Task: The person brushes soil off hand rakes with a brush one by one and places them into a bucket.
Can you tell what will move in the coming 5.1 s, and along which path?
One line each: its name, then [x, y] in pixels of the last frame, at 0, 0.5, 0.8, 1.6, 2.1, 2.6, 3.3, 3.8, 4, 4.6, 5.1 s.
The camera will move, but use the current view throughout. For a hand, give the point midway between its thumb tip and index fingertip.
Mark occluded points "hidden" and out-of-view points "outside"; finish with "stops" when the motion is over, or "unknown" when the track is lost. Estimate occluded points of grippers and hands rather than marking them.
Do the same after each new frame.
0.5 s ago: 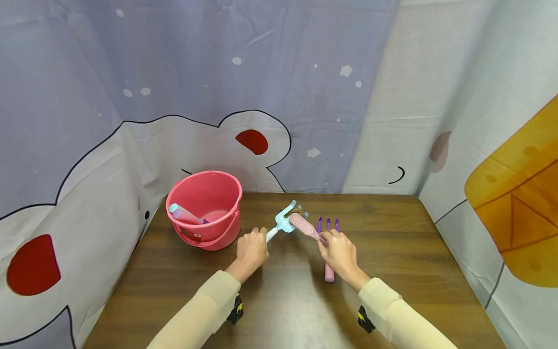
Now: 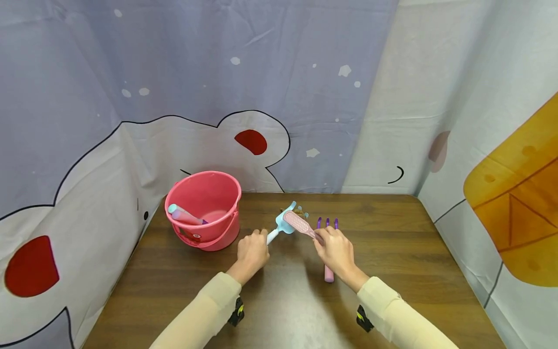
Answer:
pink brush: [304, 227] [310, 220] [310, 221] [302, 235] [301, 219] [303, 219] [310, 228] [314, 231] [315, 232] [306, 228] [301, 228]
right hand: [315, 235] [319, 230] [318, 233] [312, 243] [313, 230] [313, 228] [320, 237] [325, 240] [326, 241] [317, 237] [313, 236]

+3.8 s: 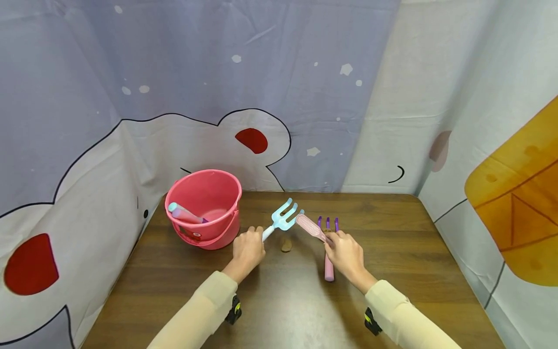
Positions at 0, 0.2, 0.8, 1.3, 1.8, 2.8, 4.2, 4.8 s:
light blue hand rake: [274, 226] [272, 225] [279, 228] [285, 231] [281, 231] [276, 227] [289, 229] [290, 231]
pink brush: [315, 230] [316, 231] [306, 227] [301, 227] [312, 225] [324, 219] [312, 217] [301, 224]
left hand: [261, 237] [260, 237] [266, 239] [270, 243] [268, 242] [267, 239] [286, 244] [287, 243]
right hand: [325, 239] [327, 240] [317, 237] [313, 235] [322, 235] [334, 229] [321, 228] [313, 232]

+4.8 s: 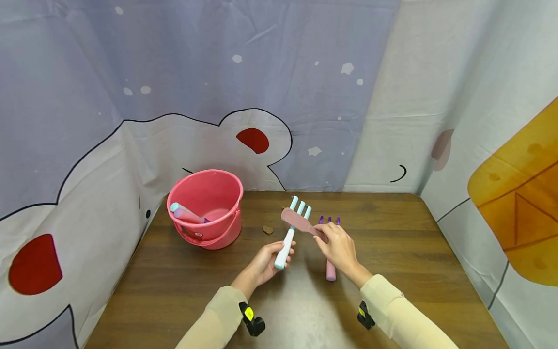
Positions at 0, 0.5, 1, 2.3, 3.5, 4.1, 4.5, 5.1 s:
light blue hand rake: [291, 231] [295, 229] [296, 233] [295, 230] [294, 232] [287, 229] [282, 224] [281, 217]
pink brush: [303, 224] [312, 217] [323, 209] [309, 219] [326, 209] [331, 213] [331, 216] [333, 219]
left hand: [289, 243] [292, 246] [291, 248] [290, 244] [287, 247] [279, 245] [273, 239] [266, 225]
right hand: [314, 232] [323, 227] [333, 221] [318, 228] [335, 221] [340, 224] [341, 227] [343, 230]

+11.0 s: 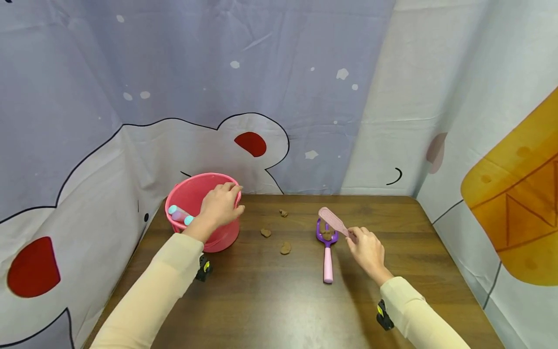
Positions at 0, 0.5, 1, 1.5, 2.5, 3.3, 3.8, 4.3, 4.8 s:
pink brush: [336, 222] [339, 221] [346, 224] [352, 225] [356, 231] [358, 232] [358, 231] [353, 229] [348, 227]
purple hand rake with pink handle: [327, 248] [327, 248] [327, 248] [327, 248] [327, 248] [316, 244] [315, 246] [308, 245] [303, 245]
left hand: [242, 197] [270, 204] [293, 228] [309, 242] [328, 261] [311, 255] [307, 257] [298, 257] [291, 255]
right hand: [346, 234] [348, 232] [354, 235] [361, 237] [366, 242] [368, 244] [367, 242] [363, 240] [358, 238]

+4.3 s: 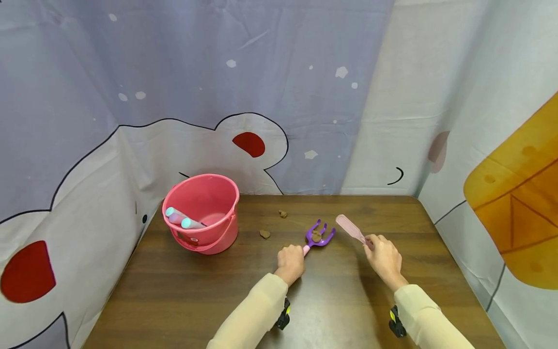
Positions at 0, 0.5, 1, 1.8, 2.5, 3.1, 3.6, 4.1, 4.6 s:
pink brush: [353, 230] [348, 228] [339, 227] [317, 226] [298, 235] [298, 236] [303, 235] [307, 236] [309, 234]
purple hand rake with pink handle: [308, 247] [303, 246] [294, 245] [286, 244] [277, 242] stops
left hand: [298, 259] [291, 257] [282, 254] [273, 253] [266, 251] stops
right hand: [363, 241] [359, 240] [350, 239] [327, 236] [311, 242] [311, 242] [316, 241] [320, 240] [322, 239]

